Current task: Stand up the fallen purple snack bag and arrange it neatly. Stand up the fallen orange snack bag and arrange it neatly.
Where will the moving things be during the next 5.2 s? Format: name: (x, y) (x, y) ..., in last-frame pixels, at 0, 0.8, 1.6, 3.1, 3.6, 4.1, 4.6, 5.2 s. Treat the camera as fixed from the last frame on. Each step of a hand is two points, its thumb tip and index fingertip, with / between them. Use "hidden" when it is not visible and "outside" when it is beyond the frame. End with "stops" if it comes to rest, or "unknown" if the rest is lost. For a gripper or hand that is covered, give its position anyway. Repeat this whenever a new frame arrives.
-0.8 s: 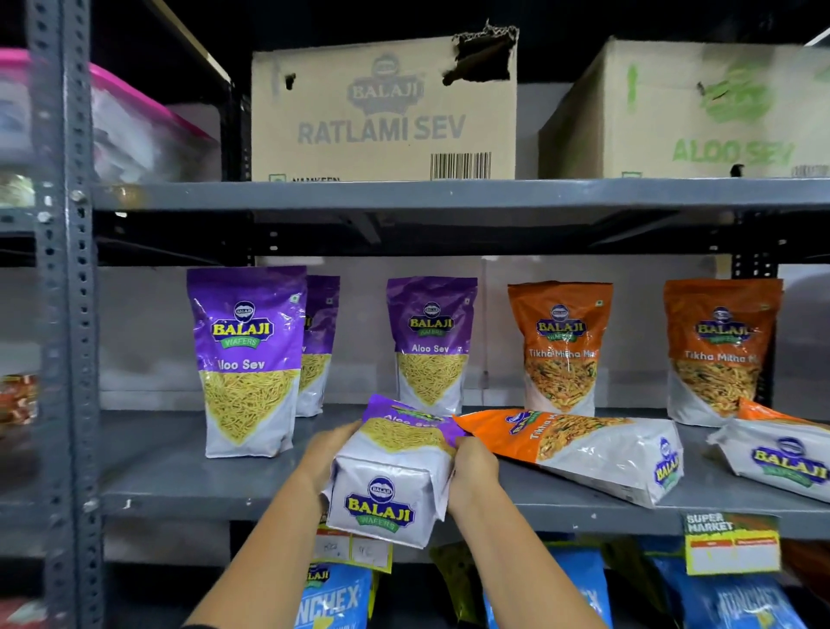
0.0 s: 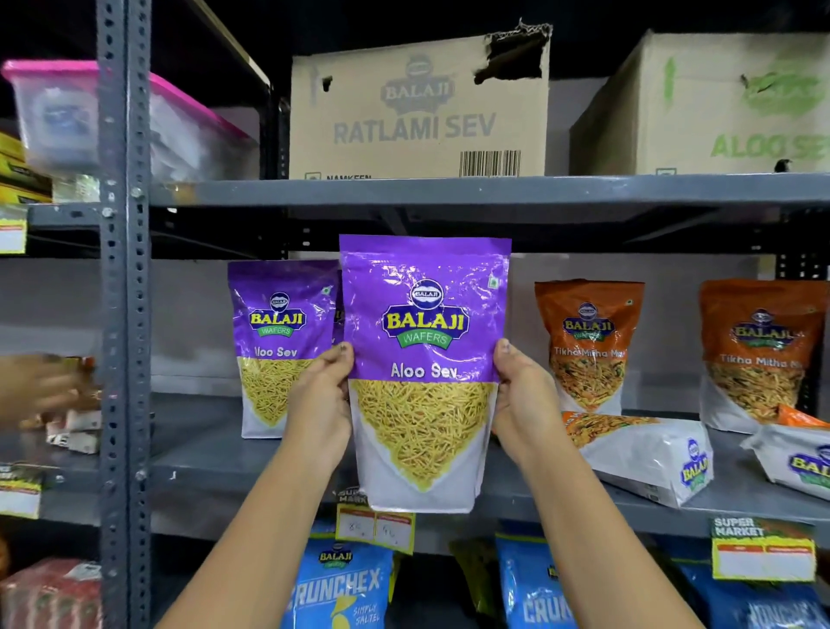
purple Aloo Sev snack bag: (423, 371) (338, 381) (307, 323) stops
orange Tikha Mitha Mix snack bag: (629, 451) (629, 451) (460, 398) (817, 346) stops
orange Tikha Mitha Mix snack bag: (794, 453) (794, 453) (794, 453) (794, 453) (593, 379) (675, 434) (808, 372) (760, 386)
left hand: (357, 357)/(354, 353) (258, 372)/(245, 369) (399, 341)/(404, 348) (522, 224)/(509, 182) (533, 364)/(536, 374) (646, 380)/(646, 392) (738, 368)/(744, 374) (710, 398)/(717, 406)
right hand: (493, 351)/(476, 348) (405, 343)/(387, 366) (480, 340)/(492, 375) (541, 359)/(542, 336) (603, 374)/(628, 394) (726, 447)/(711, 447) outside outside/(790, 382)

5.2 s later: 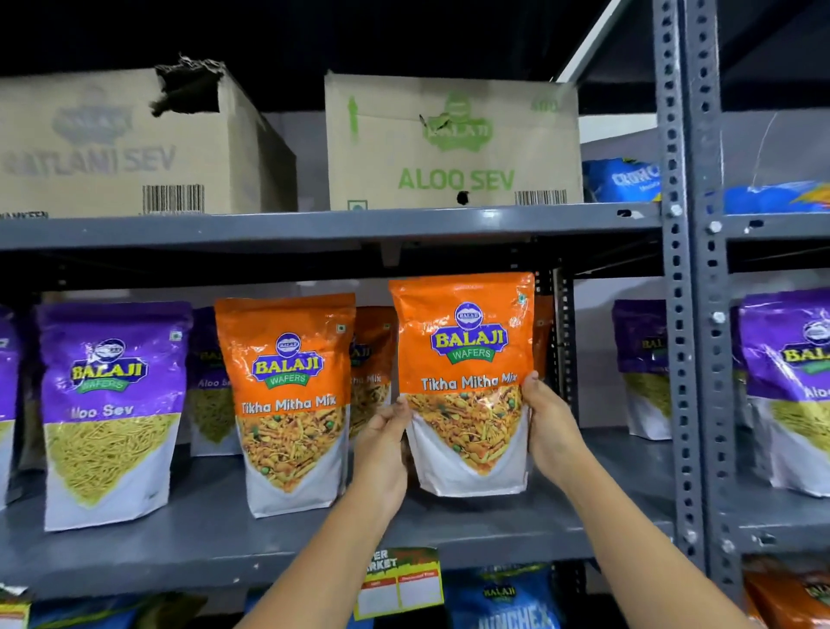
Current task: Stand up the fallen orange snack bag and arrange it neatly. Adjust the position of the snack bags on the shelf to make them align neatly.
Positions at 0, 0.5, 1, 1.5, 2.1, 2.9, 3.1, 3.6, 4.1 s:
purple Aloo Sev snack bag: (110, 412) (110, 412) (110, 412) (110, 412) (110, 412) (110, 412) (110, 412) (216, 363) (248, 358)
orange Tikha Mitha Mix snack bag: (290, 402) (290, 402) (290, 402) (290, 402) (290, 402) (436, 366) (402, 357) stops
orange Tikha Mitha Mix snack bag: (467, 384) (392, 379) (431, 336) (464, 352) (606, 354) stops
left hand: (410, 403)/(412, 412) (385, 458)/(362, 443) (431, 443)/(407, 389) (453, 457)/(436, 402) (353, 408)/(311, 374) (412, 416)/(414, 412) (382, 412)/(384, 413) (164, 419)/(178, 420) (231, 422)/(235, 428)
right hand: (526, 370)/(501, 376) (401, 448)/(418, 412) (440, 415)/(466, 363) (488, 427)/(492, 379) (604, 422)/(596, 410) (452, 408)/(472, 399) (421, 402)/(448, 395) (292, 422)/(298, 409) (285, 411)/(300, 407)

